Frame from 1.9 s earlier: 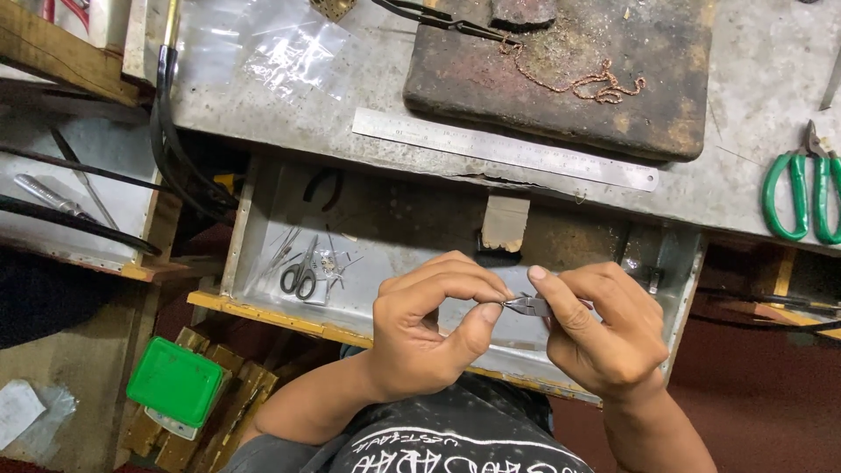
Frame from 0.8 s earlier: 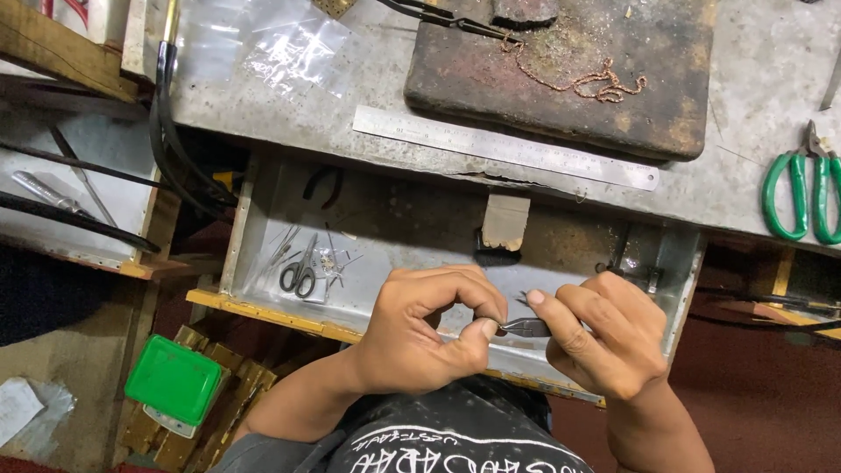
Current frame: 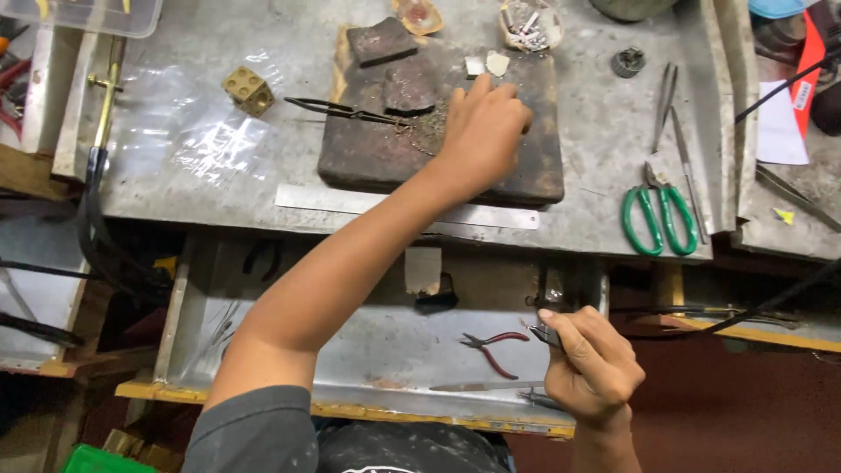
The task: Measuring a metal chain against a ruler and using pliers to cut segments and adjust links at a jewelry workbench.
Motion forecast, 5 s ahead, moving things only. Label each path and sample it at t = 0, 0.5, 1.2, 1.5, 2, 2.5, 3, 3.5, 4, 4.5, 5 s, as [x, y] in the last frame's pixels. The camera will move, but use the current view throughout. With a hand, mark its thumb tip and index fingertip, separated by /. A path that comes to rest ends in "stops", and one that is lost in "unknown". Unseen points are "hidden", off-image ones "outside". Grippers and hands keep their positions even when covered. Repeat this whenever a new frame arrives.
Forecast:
thin copper chain: [423, 148] [423, 148] [419, 146] [487, 158] [355, 164] [222, 201] [312, 288] [328, 288] [335, 287] [361, 295] [371, 306]
flat-nose pliers with red and black handles: [548, 335] [557, 322] [542, 315] [536, 313] [467, 313] [460, 309] [443, 310] [446, 315] [445, 318] [460, 330] [450, 336]
left hand: [500, 135]/[509, 146] [489, 155]/[502, 140] [491, 147]/[496, 158] [493, 158]/[493, 157] [379, 245]/[391, 236] [236, 305]/[240, 287] [391, 299]/[383, 254] [392, 305]/[387, 262] [396, 303]/[393, 271] [403, 303]/[402, 278] [403, 317]/[383, 281]
right hand: [558, 316]/[545, 310] [570, 307]/[553, 301] [560, 302]/[539, 295] [545, 296]/[531, 290] [485, 283]/[457, 285] [469, 287]/[450, 285] [481, 297]/[433, 289] [472, 306]/[432, 295] [454, 309]/[433, 300] [440, 327]/[428, 303] [427, 347]/[453, 364]

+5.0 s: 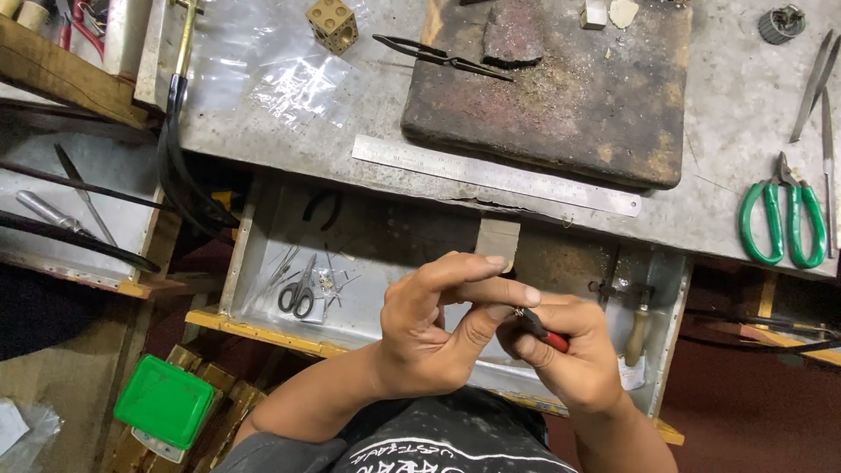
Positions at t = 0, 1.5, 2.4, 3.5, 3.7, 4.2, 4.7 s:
thin copper chain: [516, 311] hidden [515, 303] [511, 309] [512, 310] [515, 298] [492, 277]
flat-nose pliers with red and black handles: [541, 330] [568, 299] [547, 317] [531, 320] [531, 320] [539, 306] [562, 294]
left hand: [505, 308]/[492, 267] [523, 319]/[519, 305] [503, 298]/[507, 296] [498, 306]/[506, 301] [497, 310]/[505, 303] [518, 311]/[505, 292] [328, 231]/[327, 235]
right hand: [519, 340]/[538, 359] [531, 293]/[525, 295] [550, 329]/[521, 312] [537, 327]/[503, 331] [540, 328]/[502, 330] [541, 318]/[528, 292] [558, 307]/[553, 275]

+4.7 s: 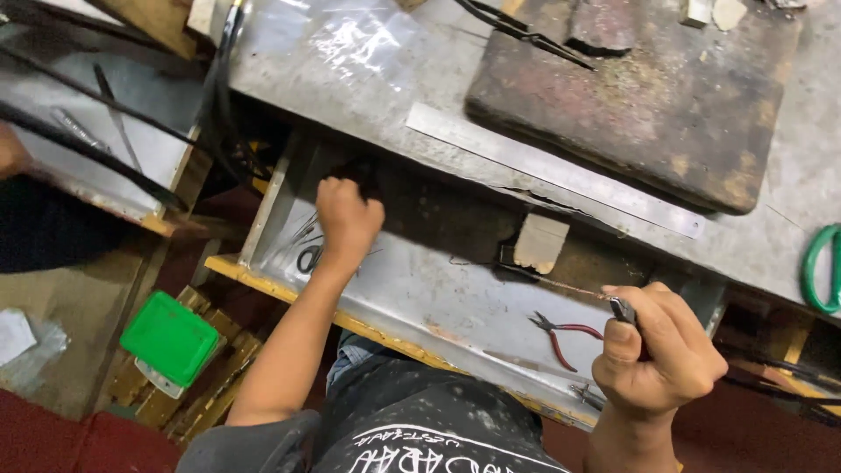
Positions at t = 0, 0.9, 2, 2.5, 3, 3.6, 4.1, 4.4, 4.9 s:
thin copper chain: [545, 280] [541, 297] [510, 277] [506, 277] [506, 278] [522, 286] [533, 301] stops
flat-nose pliers with red and black handles: [622, 311] [599, 323] [598, 332] [594, 337] [590, 338] [611, 330] [614, 352] stops
black-handled pliers: [357, 177] [512, 289] [544, 315] [543, 319] [547, 319] [572, 333] [588, 362] stops
left hand: [363, 199]/[361, 204] [472, 287]/[512, 265] [499, 310]/[540, 290] [500, 306]/[538, 294] [508, 298]/[540, 292] [512, 333]/[572, 312] [537, 372]/[601, 346] [534, 374]/[600, 348] [531, 373]/[599, 354]
right hand: [620, 325]/[611, 289] [600, 337]/[597, 295] [600, 346]/[595, 302] [598, 353]/[588, 311] [594, 350]/[584, 319] [622, 294]/[614, 290] [603, 319]/[604, 305] [611, 332]/[602, 309] [606, 335]/[601, 316]

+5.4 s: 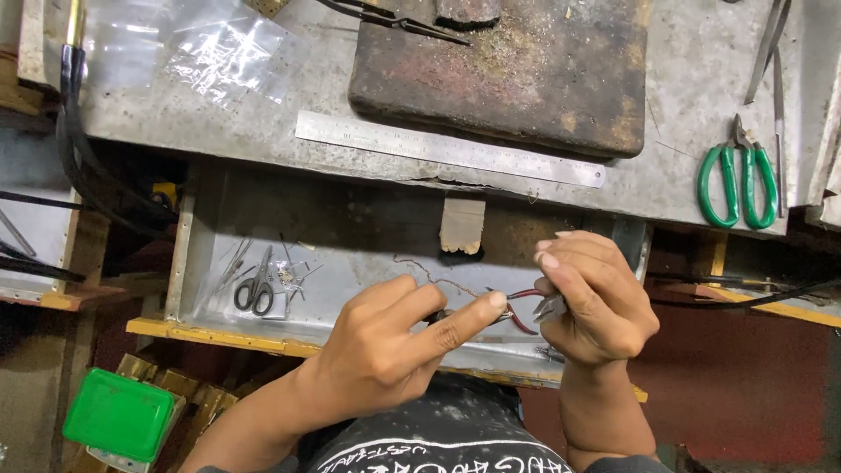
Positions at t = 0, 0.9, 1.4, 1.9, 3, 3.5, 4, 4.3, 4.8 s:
thin copper chain: [447, 281] [451, 268] [452, 268] [450, 268] [445, 260] [444, 271] [444, 273] [446, 271] [435, 260]
flat-nose pliers with red and black handles: [551, 306] [538, 297] [537, 296] [533, 293] [546, 277] [555, 303] [555, 303] [551, 304] [582, 277]
black-handled pliers: [444, 317] [444, 305] [443, 304] [441, 302] [484, 287] [488, 293] [494, 297] [493, 296] [480, 283]
left hand: [448, 315]/[496, 299] [438, 303]/[503, 289] [437, 300]/[500, 287] [431, 296]/[497, 280] [435, 301]/[489, 269] [452, 311]/[491, 270] [457, 314]/[497, 272] [451, 313]/[495, 272] [452, 309]/[483, 265]
right hand: [565, 276]/[545, 262] [569, 259]/[531, 259] [565, 258]/[533, 257] [565, 262]/[528, 258] [554, 243]/[536, 241] [509, 299]/[522, 272] [516, 291]/[514, 278] [514, 291]/[512, 280] [554, 273]/[553, 259]

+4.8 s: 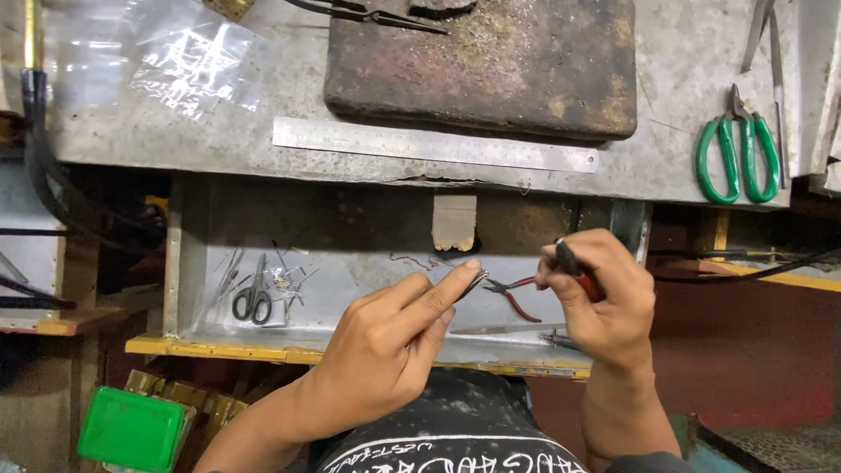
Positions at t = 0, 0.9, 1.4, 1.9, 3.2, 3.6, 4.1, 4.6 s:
thin copper chain: [423, 263] [445, 262] [455, 255] [470, 246] [473, 249] [484, 250] [483, 257] [486, 262]
flat-nose pliers with red and black handles: [577, 269] [545, 293] [547, 276] [549, 274] [552, 275] [574, 285] [569, 293] [572, 303]
black-handled pliers: [470, 284] [492, 302] [504, 285] [511, 279] [511, 283] [470, 309] [480, 312] [478, 316]
left hand: [445, 312]/[472, 265] [461, 335]/[495, 274] [466, 331]/[506, 267] [472, 322]/[513, 261] [461, 330]/[515, 267] [466, 307]/[532, 275] [484, 307]/[540, 282] [511, 309]/[547, 289]
right hand: [547, 267]/[545, 252] [575, 273]/[553, 263] [586, 262]/[558, 246] [581, 258]/[555, 248] [576, 252]/[557, 250] [602, 249]/[573, 252] [600, 260]/[567, 258] [600, 266]/[565, 267]

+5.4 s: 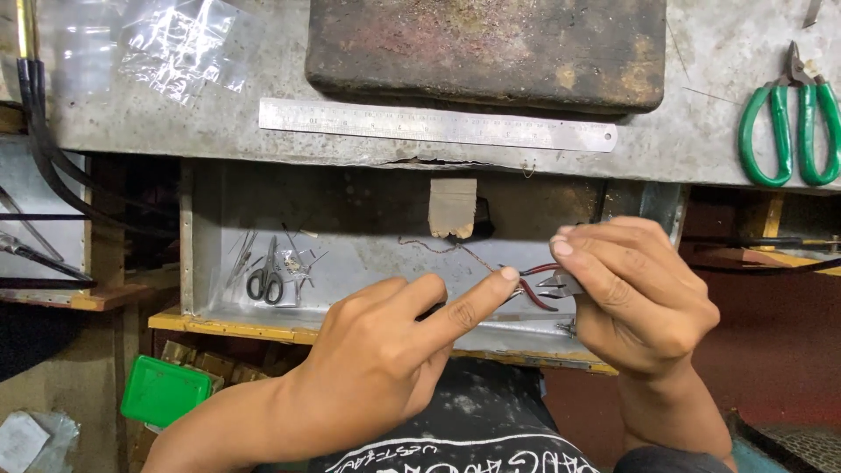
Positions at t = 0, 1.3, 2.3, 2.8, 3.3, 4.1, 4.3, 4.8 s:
thin copper chain: [460, 247] [454, 269] [457, 256] [467, 240] [448, 230] [453, 232] stops
flat-nose pliers with red and black handles: [562, 285] [552, 316] [576, 273] [572, 228] stops
black-handled pliers: [438, 310] [503, 332] [425, 321] [460, 246] [438, 235] [403, 245] stops
red-handled round-nose pliers: [532, 282] [532, 282] [532, 282] [527, 284] [543, 278] [499, 262] stops
left hand: [438, 322]/[509, 280] [448, 354]/[524, 312] [427, 339]/[502, 287] [416, 269]/[461, 228] [406, 256]/[443, 214] [396, 257]/[446, 217] stops
right hand: [589, 246]/[556, 254] [566, 259]/[556, 277] [597, 252]/[577, 241] [556, 283]/[524, 261] [509, 303]/[518, 267] [490, 267]/[479, 284] [493, 269]/[482, 285] [493, 271]/[484, 293]

